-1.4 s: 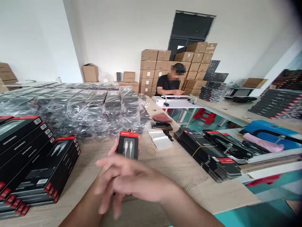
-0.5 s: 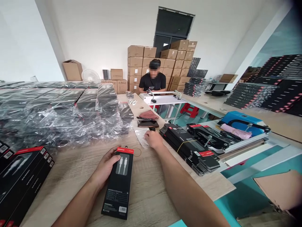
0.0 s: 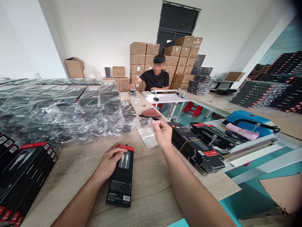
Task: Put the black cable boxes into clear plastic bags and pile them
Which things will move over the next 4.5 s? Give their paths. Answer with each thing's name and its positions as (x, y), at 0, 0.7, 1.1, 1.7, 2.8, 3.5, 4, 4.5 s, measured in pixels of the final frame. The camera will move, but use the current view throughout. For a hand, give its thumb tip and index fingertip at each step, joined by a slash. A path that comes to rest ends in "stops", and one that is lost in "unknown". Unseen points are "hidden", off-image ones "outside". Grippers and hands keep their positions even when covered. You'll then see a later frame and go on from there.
black cable box with red top: (121, 177) (117, 180) (117, 181) (119, 181) (118, 181) (121, 177) (118, 167) (129, 163)
clear plastic bag: (147, 131) (127, 141) (125, 140) (132, 137) (132, 137) (135, 136) (127, 133) (132, 138)
left hand: (125, 150)/(128, 150) (123, 150)/(121, 155) (123, 153)/(123, 154) (119, 157)/(122, 148) (122, 157)/(127, 147) (121, 153)/(125, 145) (116, 148)/(116, 139) (115, 182)/(115, 175)
right hand: (153, 121)/(152, 125) (124, 153)/(127, 151) (124, 154)/(124, 155) (139, 143)/(140, 143) (136, 148)/(134, 146) (138, 151)/(138, 152) (133, 146)/(137, 149) (128, 175)/(128, 161)

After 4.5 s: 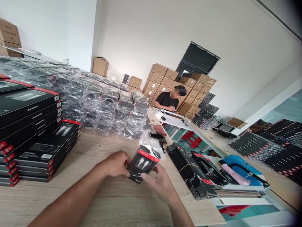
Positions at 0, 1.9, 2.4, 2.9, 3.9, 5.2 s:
black cable box with red top: (143, 164) (150, 123) hidden hidden hidden hidden
black cable box with red top: (53, 140) (53, 140) (53, 140) (104, 150) (128, 173) (127, 173)
clear plastic bag: (150, 145) (150, 122) hidden hidden hidden hidden
clear plastic bag: hidden hidden hidden hidden (154, 143) (156, 150)
left hand: (128, 175)/(129, 169) (138, 164)/(142, 161) (133, 154)/(134, 155) unknown
right hand: (142, 172)/(142, 162) (150, 116)/(149, 121) (94, 140)/(95, 132) (111, 170)/(102, 153) (156, 143)/(155, 138) (162, 157)/(159, 156)

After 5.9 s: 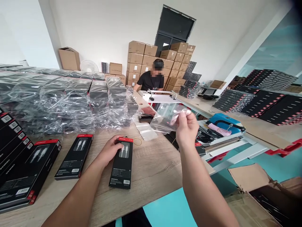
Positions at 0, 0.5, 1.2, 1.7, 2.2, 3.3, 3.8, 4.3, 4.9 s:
black cable box with red top: (122, 163) (121, 164) (121, 163) (122, 178) (123, 179) (120, 165) (121, 165) (121, 165) (121, 168)
clear plastic bag: (166, 117) (143, 124) (138, 132) (134, 137) (145, 127) (134, 134) (131, 132) stops
left hand: (123, 145)/(125, 138) (123, 145)/(125, 137) (123, 145)/(124, 136) (130, 153)/(134, 140) (130, 154)/(135, 141) (128, 139)/(128, 140) (128, 141)/(128, 140) (126, 141)/(127, 142) (126, 144)/(128, 144)
right hand: (179, 112)/(175, 116) (150, 119)/(149, 117) (139, 135)/(140, 139) (136, 135)/(137, 139) (163, 118)/(160, 121) (129, 136)/(129, 134) (130, 141)/(131, 141) (133, 141)/(132, 134) (134, 137)/(133, 137)

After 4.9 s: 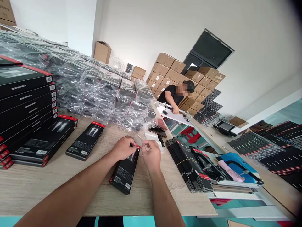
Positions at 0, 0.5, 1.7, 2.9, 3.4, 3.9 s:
black cable box with red top: (126, 169) (129, 174) (129, 169) (128, 161) (131, 157) (139, 149)
clear plastic bag: (144, 136) (153, 135) (148, 135) (148, 134) (150, 132) (150, 125)
left hand: (135, 147)/(136, 148) (140, 154)/(139, 144) (138, 150)/(136, 141) (136, 140)/(133, 137) (138, 138)/(135, 136) (141, 137)/(137, 131)
right hand: (145, 144)/(144, 143) (155, 139)/(154, 140) (144, 145)/(139, 145) (146, 145)/(146, 146) (150, 141)/(150, 143) (155, 140)/(157, 141)

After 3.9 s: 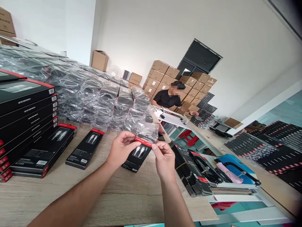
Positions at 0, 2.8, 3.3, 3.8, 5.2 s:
black cable box with red top: (85, 149) (85, 149) (89, 144) (152, 158) (127, 170)
left hand: (139, 143)/(135, 137) (139, 163)/(141, 158) (134, 160)/(138, 162) (135, 161)/(142, 159) (135, 148)/(133, 148)
right hand: (153, 145)/(155, 147) (159, 124)/(154, 125) (64, 156)/(82, 133) (166, 159)/(158, 151) (152, 147)/(156, 152)

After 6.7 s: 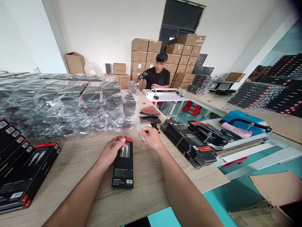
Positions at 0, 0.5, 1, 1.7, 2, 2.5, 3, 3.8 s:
black cable box with red top: (123, 163) (130, 161) (129, 158) (128, 159) (126, 163) (128, 163) stops
clear plastic bag: (141, 134) (135, 132) (132, 131) (134, 130) (140, 126) (135, 128) stops
left hand: (125, 139)/(127, 146) (135, 142)/(134, 143) (129, 140)/(129, 142) (127, 141)/(129, 139) (129, 145)/(128, 136) (130, 146)/(128, 134) (132, 146)/(127, 132) (132, 146)/(125, 132)
right hand: (141, 131)/(141, 134) (136, 135)/(136, 138) (134, 138)/(135, 138) (143, 130)/(142, 130) (148, 127)/(148, 128) (135, 140)/(136, 139) (136, 134)/(135, 134) (137, 135)/(134, 135)

